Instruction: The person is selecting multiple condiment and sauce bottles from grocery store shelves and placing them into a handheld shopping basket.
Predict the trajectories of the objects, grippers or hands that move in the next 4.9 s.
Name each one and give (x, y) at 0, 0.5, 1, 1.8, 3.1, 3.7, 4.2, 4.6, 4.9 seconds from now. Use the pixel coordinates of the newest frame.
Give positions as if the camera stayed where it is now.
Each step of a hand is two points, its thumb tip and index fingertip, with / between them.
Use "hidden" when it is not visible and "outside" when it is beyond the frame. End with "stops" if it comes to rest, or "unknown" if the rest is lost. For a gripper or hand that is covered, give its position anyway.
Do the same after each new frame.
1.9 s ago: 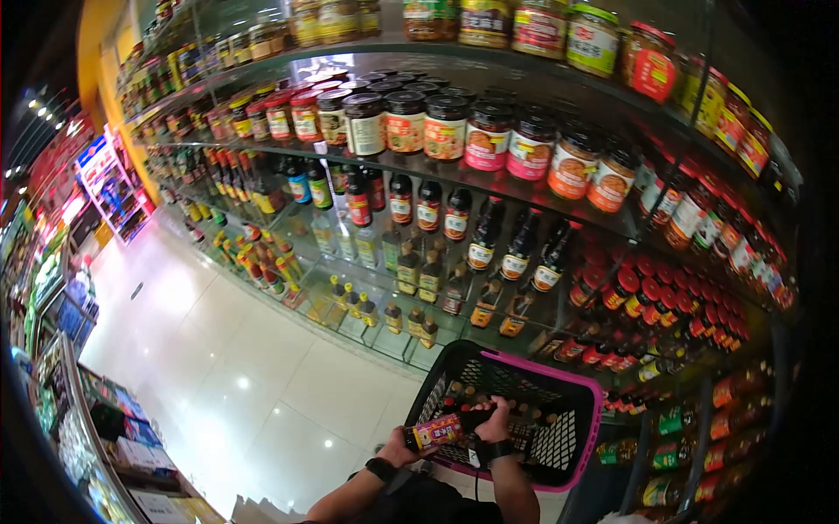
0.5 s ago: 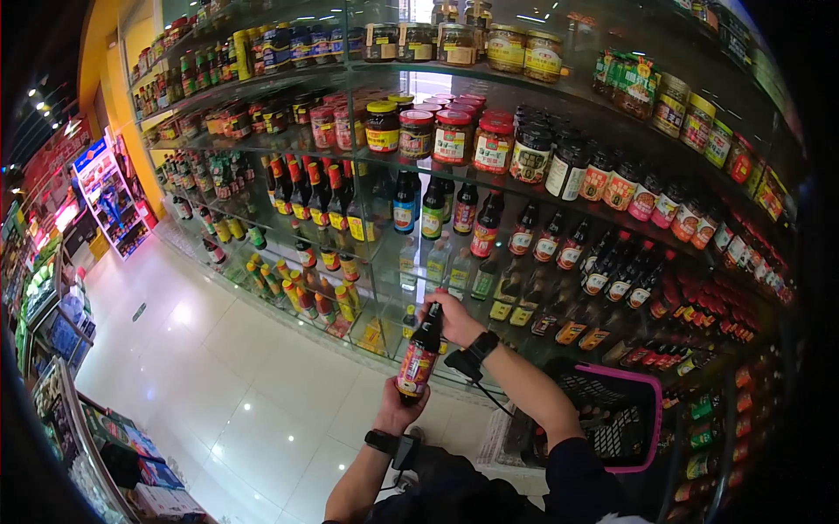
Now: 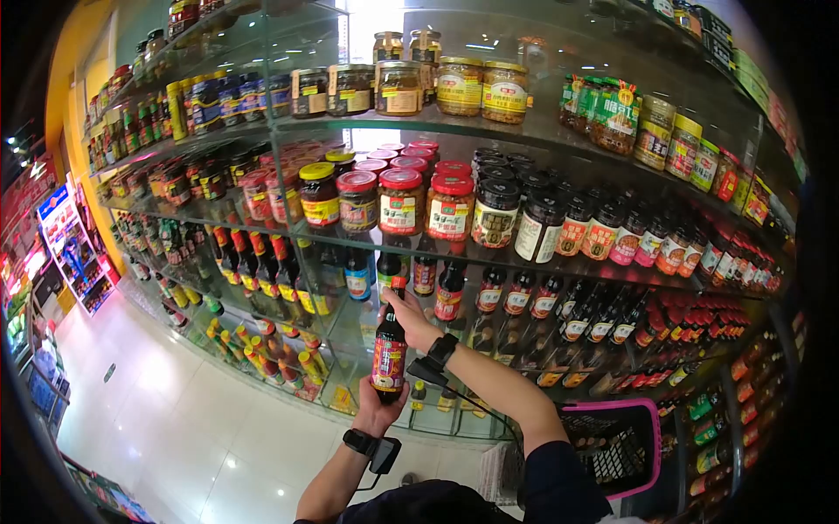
dark sauce bottle with purple and red label: (389, 354) (404, 317) (418, 304) (417, 294) (412, 295) (421, 287) stops
left hand: (377, 370)/(393, 364) (395, 326)/(407, 324) (399, 313)/(411, 312) (403, 298)/(416, 303) (398, 291)/(408, 296) (399, 298)/(408, 304) (385, 307)/(397, 310) (353, 402)/(352, 407) (363, 486)/(362, 486)
right hand: (387, 288)/(389, 296) (398, 245)/(398, 251) (400, 241)/(403, 249) (401, 236)/(406, 242) (404, 237)/(418, 232) (411, 239)/(418, 232) (405, 251)/(404, 228) (386, 370)/(385, 360) (430, 473)/(426, 473)

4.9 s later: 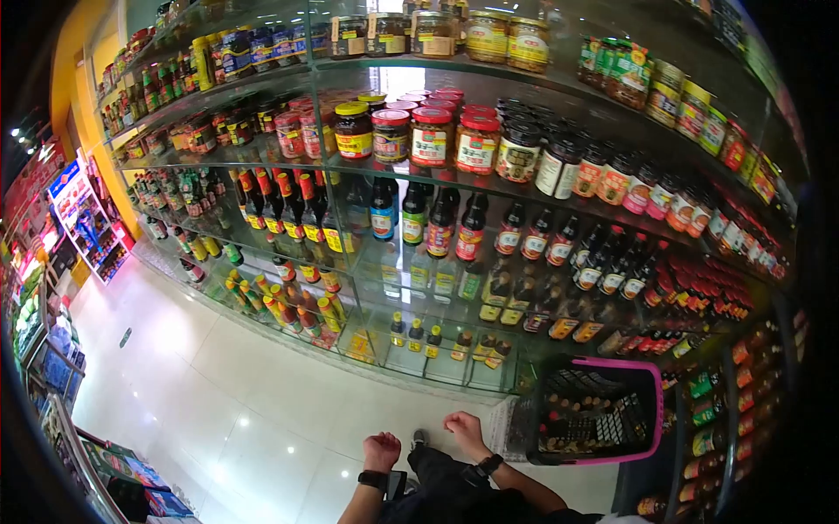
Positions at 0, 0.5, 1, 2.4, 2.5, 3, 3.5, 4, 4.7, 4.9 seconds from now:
square oil bottle with green label: hidden hidden hidden hidden hidden (631, 395) (652, 384) (663, 372) (639, 391) (626, 405)
left hand: (380, 430)/(379, 429) (469, 448)/(472, 448) (574, 448)/(576, 450) (591, 424)/(592, 426) (584, 427)/(585, 429) (611, 421)/(610, 425) (624, 407)/(622, 409) (633, 373)/(642, 375) (626, 385)/(632, 384) (607, 404)/(611, 401)
right hand: (447, 416)/(443, 416) (529, 455)/(526, 454) (627, 457)/(627, 457) (637, 382)/(638, 373) (633, 382)/(633, 374) (631, 388)/(632, 389) (662, 376)/(663, 377) (696, 346)/(691, 345) (653, 365)/(648, 367) (646, 378)/(641, 379)

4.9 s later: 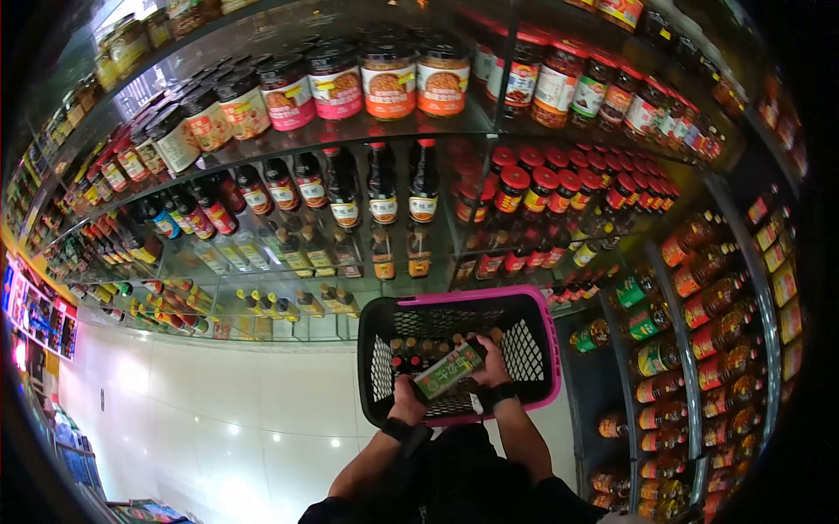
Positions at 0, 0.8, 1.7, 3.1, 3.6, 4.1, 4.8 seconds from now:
square oil bottle with green label: (448, 371) (431, 397) (285, 428) (261, 303) (245, 286) (247, 268) (248, 255)
left hand: (413, 371)/(428, 364) (392, 420)/(407, 411) (246, 446)/(262, 437) (219, 296)/(223, 296) (231, 294)/(229, 286) (229, 276)/(231, 263) (224, 251)/(237, 250)
right hand: (478, 330)/(471, 332) (447, 364)/(443, 365) (270, 392)/(270, 400) (257, 284)/(256, 285) (208, 283)/(212, 272) (216, 261)/(218, 251) (215, 241)/(222, 232)

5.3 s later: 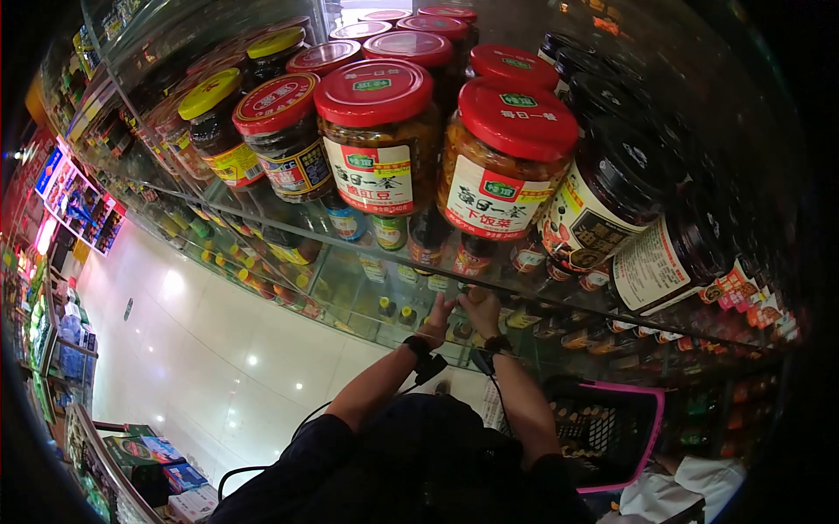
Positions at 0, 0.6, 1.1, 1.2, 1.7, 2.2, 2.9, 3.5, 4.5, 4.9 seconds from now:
dark vinegar bottle with red cap and white label: hidden hidden hidden hidden hidden hidden hidden hidden (552, 436) (583, 455)
left hand: (439, 290)/(458, 294) (440, 286)/(458, 290) (456, 301)/(452, 287) (453, 293)/(451, 284) (426, 318)/(432, 310) (394, 380)/(400, 377) (430, 445)/(434, 447) (465, 476)/(466, 478) (518, 462)/(519, 461) (535, 453)/(535, 452)
right hand: (461, 295)/(471, 286) (465, 286)/(473, 278) (466, 285)/(482, 275) (466, 286)/(482, 275) (469, 323)/(491, 305) (451, 398)/(453, 395) (485, 466)/(484, 464) (547, 439)/(551, 439) (552, 439)/(558, 437) (591, 442)/(599, 442)

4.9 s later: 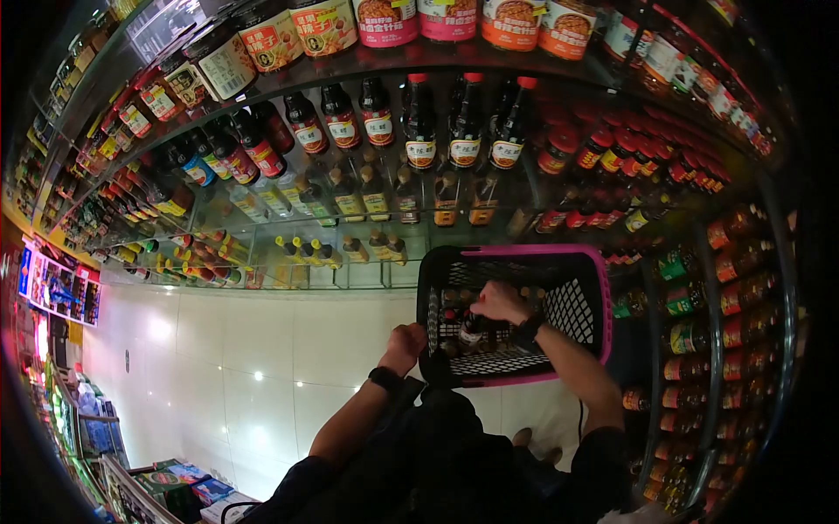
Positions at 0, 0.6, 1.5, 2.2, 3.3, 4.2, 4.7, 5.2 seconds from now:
dark vinegar bottle with red cap and white label: (472, 329) (441, 316) (378, 331) (281, 219) (306, 151) (312, 153) (299, 148) (299, 152)
left hand: (414, 335)/(416, 333) (427, 332)/(445, 331) (356, 352)/(370, 347) (226, 250)/(250, 251) (251, 150)/(283, 154) (259, 151)/(286, 156) (258, 155)/(284, 160) (258, 162)/(284, 161)
right hand: (475, 309)/(491, 310) (454, 255)/(469, 257) (338, 307)/(339, 304) (210, 168)/(215, 172) (243, 98)/(247, 105) (259, 115)/(264, 112) (244, 102)/(250, 98) (247, 106)/(250, 96)

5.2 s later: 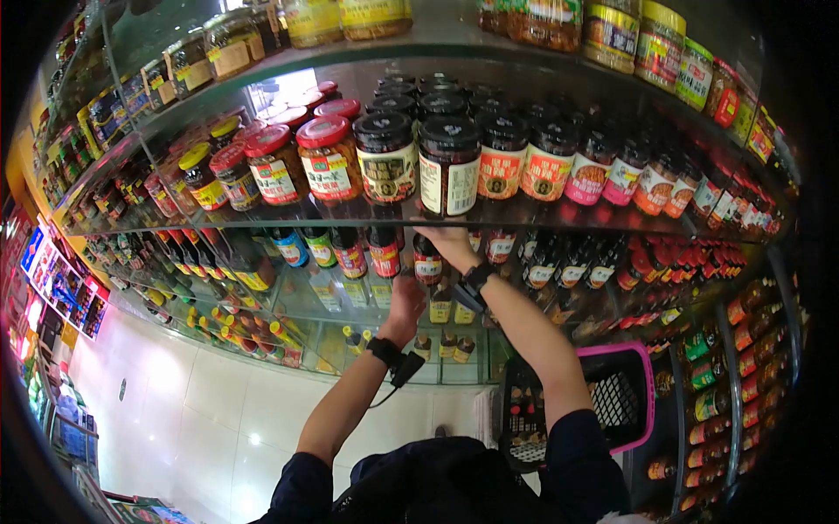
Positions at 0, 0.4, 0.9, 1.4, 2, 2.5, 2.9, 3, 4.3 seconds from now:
clear bottle with pale label: hidden hidden hidden hidden hidden hidden hidden (622, 392) (647, 373)
left hand: (397, 267)/(416, 267) (368, 293)/(395, 290) (403, 389)/(417, 391) (485, 418)/(493, 416) (535, 434)/(536, 438) (544, 432)/(544, 436) (560, 430)/(559, 425) (562, 426)/(561, 427) (601, 401)/(599, 404)
right hand: (416, 214)/(418, 203) (438, 241)/(453, 215) (463, 406)/(467, 397) (523, 424)/(522, 422) (597, 430)/(596, 429) (618, 419)/(616, 417) (613, 395)/(615, 398) (615, 376)/(617, 378) (658, 356)/(658, 356)

